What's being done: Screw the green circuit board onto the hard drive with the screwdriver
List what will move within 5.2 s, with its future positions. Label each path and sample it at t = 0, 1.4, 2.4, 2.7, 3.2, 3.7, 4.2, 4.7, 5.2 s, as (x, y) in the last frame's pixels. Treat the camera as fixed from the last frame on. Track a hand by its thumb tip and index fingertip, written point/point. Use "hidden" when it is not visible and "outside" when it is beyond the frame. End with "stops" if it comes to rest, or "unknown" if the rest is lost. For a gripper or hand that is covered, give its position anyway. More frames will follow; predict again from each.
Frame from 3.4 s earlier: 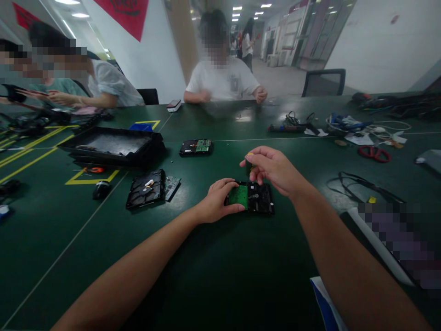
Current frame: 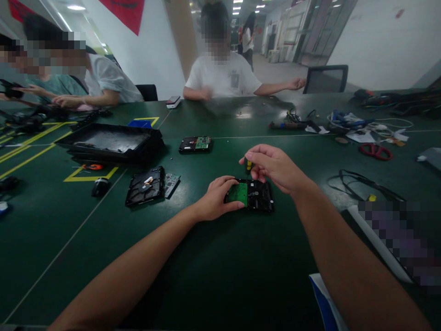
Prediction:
right hand: (244, 155)/(247, 158) (247, 148)/(248, 157) (244, 152)/(246, 158) (245, 152)/(244, 156) (250, 149)/(245, 154) stops

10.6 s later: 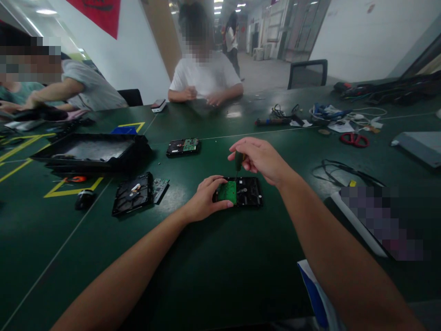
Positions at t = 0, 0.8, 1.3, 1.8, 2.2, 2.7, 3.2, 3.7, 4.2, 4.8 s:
right hand: (236, 147)/(232, 152) (231, 146)/(231, 152) (233, 145)/(233, 153) (234, 145)/(229, 149) (235, 146)/(235, 152) (234, 147)/(232, 152) (235, 148)/(229, 154) (227, 150)/(233, 157) (232, 145)/(226, 153) (229, 146)/(227, 152)

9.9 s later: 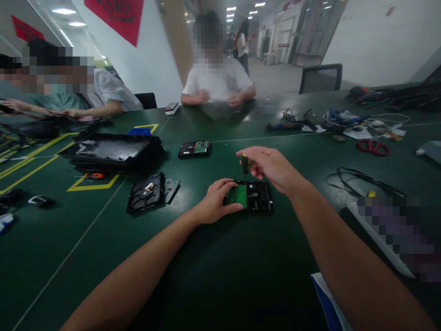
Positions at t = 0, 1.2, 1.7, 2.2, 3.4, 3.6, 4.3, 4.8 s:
yellow and black screwdriver: (245, 167) (248, 168) (248, 165) (248, 166) (246, 163) (246, 164) (250, 156) (248, 158)
right hand: (242, 150)/(238, 155) (243, 153)/(244, 157) (246, 150)/(243, 154) (244, 149)/(248, 154) (245, 149)/(248, 148) (244, 151)/(246, 150) (248, 156)/(249, 147) (248, 155)/(244, 148)

